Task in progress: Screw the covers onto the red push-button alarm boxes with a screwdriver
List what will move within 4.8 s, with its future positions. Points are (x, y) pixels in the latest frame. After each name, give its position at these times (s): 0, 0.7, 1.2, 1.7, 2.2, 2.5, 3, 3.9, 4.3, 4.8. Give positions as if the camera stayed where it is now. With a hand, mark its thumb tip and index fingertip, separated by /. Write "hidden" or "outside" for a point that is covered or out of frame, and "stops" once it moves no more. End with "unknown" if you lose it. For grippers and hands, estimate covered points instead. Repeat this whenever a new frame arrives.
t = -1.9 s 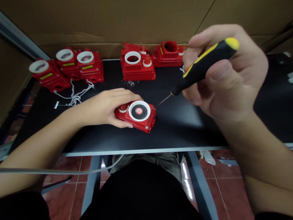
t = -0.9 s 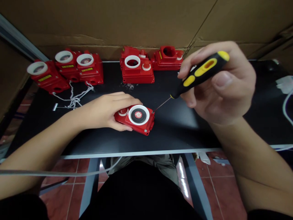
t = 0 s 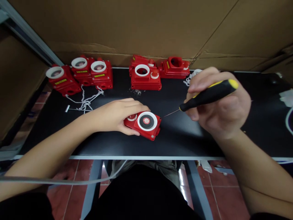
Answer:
black and yellow screwdriver: (202, 98) (201, 96) (200, 98) (198, 93) (200, 98) (199, 93) (202, 97) (200, 90) (196, 92) (210, 98)
right hand: (218, 104)/(195, 93) (204, 100)/(206, 83) (215, 94)/(197, 92) (206, 98)/(208, 78) (212, 97)/(206, 78) (209, 93)/(203, 80) (204, 102)/(200, 83) (209, 96)/(210, 75) (193, 98)/(198, 79) (214, 101)/(212, 88)

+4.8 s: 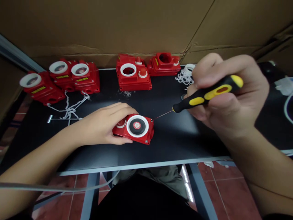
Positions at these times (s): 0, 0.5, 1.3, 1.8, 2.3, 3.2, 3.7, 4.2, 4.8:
black and yellow screwdriver: (201, 98) (200, 94) (194, 88) (198, 93) (204, 100) (202, 100) (217, 95) (232, 91) (164, 115)
right hand: (206, 101)/(203, 85) (206, 95)/(193, 85) (209, 85)/(213, 61) (191, 110)/(194, 80) (215, 109)/(189, 102) (204, 109)/(195, 88) unknown

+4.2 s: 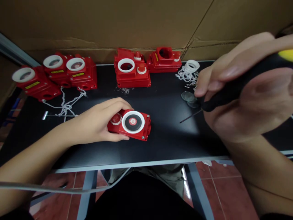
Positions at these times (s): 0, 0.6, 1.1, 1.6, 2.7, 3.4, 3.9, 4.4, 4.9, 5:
red alarm box with white ring and black button: (130, 125) (131, 124) (131, 123) (133, 117) (131, 111) (131, 113) (131, 114) (131, 113) (135, 123) (134, 122)
black and yellow screwdriver: (236, 87) (162, 114) (213, 62) hidden (195, 76) (191, 81) (195, 82) (185, 81) (178, 97) (180, 95)
left hand: (132, 138)/(133, 116) (132, 136)/(130, 117) (131, 136)/(130, 114) (134, 129)/(134, 105) (132, 136)/(130, 100) (132, 138)/(133, 101) (131, 137)/(133, 102) (125, 129)/(135, 101) (123, 136)/(140, 112) (124, 137)/(140, 112)
right hand: (254, 65)/(205, 75) (148, 117)/(148, 118) (187, 71)/(200, 73) unknown

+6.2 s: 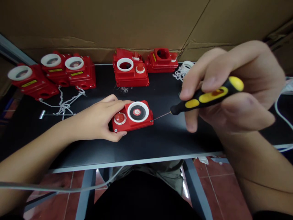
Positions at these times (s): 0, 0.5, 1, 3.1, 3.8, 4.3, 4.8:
black and yellow screwdriver: (201, 101) (196, 98) (188, 87) (199, 101) (201, 96) (198, 99) (201, 98)
right hand: (216, 104)/(205, 84) (202, 103)/(218, 62) (203, 86)/(203, 60) (209, 117)/(193, 93) (219, 104)/(204, 88) (195, 115)/(204, 75) (205, 114)/(188, 94)

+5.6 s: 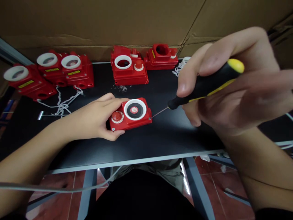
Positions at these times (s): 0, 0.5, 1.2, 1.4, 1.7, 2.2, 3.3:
black and yellow screwdriver: (201, 89) (200, 88) (199, 87) (197, 83) (202, 84) (201, 85) (202, 101)
left hand: (123, 130)/(132, 104) (122, 131)/(131, 103) (122, 131)/(131, 103) (123, 130)/(132, 103) (122, 130)/(132, 103) (131, 134)/(132, 101) (131, 125)/(130, 107)

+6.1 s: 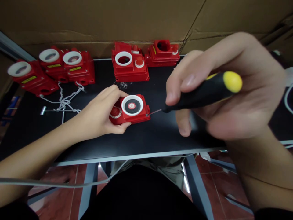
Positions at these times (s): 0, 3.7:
black and yellow screwdriver: (198, 97) (192, 75)

